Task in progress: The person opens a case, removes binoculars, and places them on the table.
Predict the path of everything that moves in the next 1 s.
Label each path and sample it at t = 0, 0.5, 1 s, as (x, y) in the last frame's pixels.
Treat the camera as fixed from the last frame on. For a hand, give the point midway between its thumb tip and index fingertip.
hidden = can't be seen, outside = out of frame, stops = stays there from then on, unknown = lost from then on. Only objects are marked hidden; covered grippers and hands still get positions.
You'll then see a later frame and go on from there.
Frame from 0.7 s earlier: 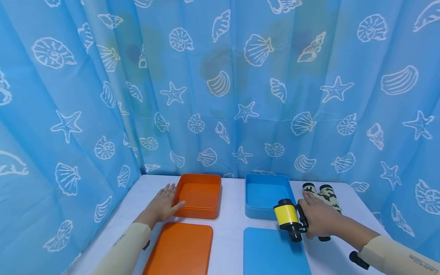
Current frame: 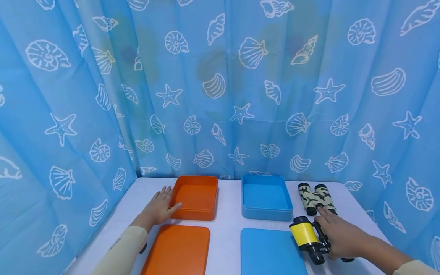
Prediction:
yellow and black binoculars: (319, 238) (335, 250) (339, 253)
right hand: (318, 236) (332, 249) (334, 251)

